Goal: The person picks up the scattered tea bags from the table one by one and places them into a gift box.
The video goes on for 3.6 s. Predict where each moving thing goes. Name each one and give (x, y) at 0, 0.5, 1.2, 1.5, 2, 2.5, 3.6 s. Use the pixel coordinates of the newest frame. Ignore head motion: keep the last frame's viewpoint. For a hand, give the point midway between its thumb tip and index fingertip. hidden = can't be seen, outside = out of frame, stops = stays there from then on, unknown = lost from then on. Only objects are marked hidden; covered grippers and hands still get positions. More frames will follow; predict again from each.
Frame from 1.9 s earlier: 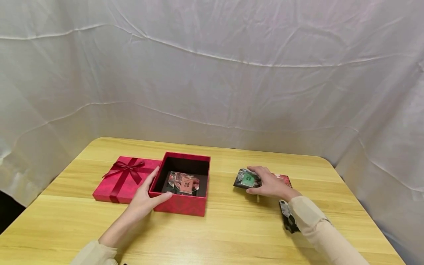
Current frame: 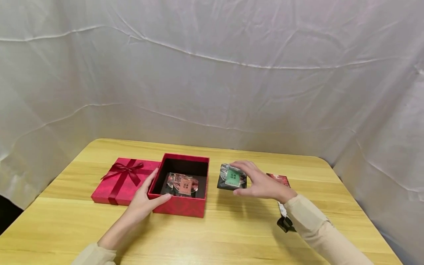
green and black tea bag: (232, 177) (226, 175) (218, 175) (215, 174) (205, 168) (191, 168) (189, 188)
right hand: (233, 178) (227, 175) (219, 174) (215, 173) (206, 166) (192, 167) (185, 175)

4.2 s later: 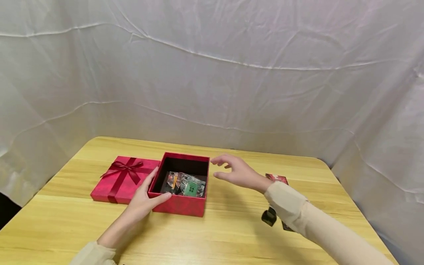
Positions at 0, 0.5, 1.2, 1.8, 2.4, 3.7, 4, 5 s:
white and black tea bag: (288, 225) (288, 225) (288, 225) (293, 215) (293, 215) (281, 206) (278, 207) (261, 200)

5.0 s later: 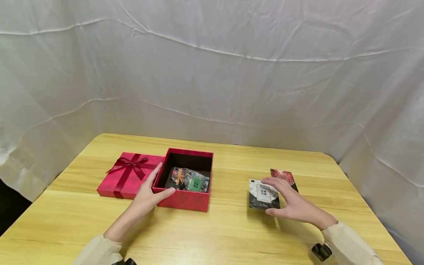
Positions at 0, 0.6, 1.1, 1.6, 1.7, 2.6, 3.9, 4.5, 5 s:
white and black tea bag: (264, 195) (257, 190) (248, 189) (237, 180) (235, 180) (225, 169) (194, 164) (184, 165) (183, 168)
right hand: (265, 195) (258, 191) (248, 189) (238, 181) (236, 180) (225, 169) (195, 162) (184, 164) (183, 164)

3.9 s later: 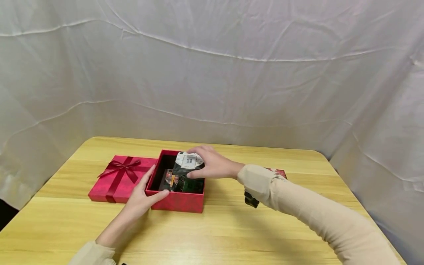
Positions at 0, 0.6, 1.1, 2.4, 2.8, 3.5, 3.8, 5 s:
white and black tea bag: (188, 165) (178, 166) (177, 169) (173, 185) stops
right hand: (188, 163) (178, 166) (177, 165) (223, 156) (250, 160) (276, 172) (278, 176) (276, 179)

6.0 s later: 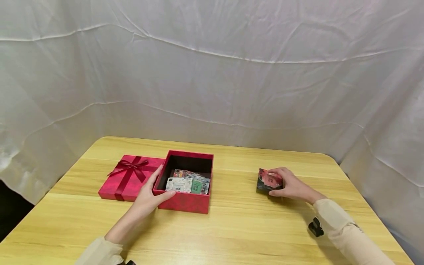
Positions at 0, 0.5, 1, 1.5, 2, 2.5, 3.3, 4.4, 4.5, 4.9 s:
red and black tea bag: (270, 182) (263, 184) (257, 184) (253, 182) (243, 187) (234, 181) (212, 173) (190, 169) stops
right hand: (270, 182) (263, 184) (257, 185) (253, 183) (245, 185) (235, 180) (213, 172) (192, 168) unknown

